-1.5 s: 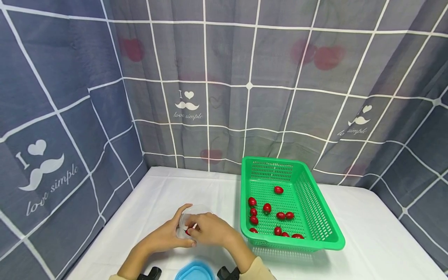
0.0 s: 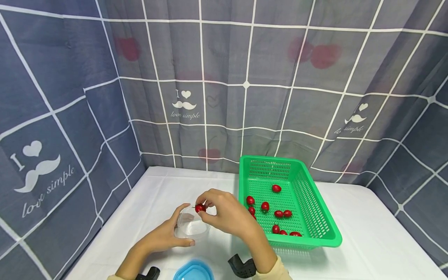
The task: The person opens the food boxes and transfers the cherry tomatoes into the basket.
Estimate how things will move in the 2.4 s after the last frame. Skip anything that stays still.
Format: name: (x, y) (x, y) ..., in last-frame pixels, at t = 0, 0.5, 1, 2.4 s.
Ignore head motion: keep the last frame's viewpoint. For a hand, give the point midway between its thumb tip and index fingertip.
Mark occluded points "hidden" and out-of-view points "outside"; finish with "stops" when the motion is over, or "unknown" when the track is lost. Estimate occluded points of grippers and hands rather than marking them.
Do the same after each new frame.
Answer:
red cherry tomato: (200, 208) (212, 199) (240, 186) (266, 186)
right hand: (195, 212) (208, 204) (236, 189) (266, 181)

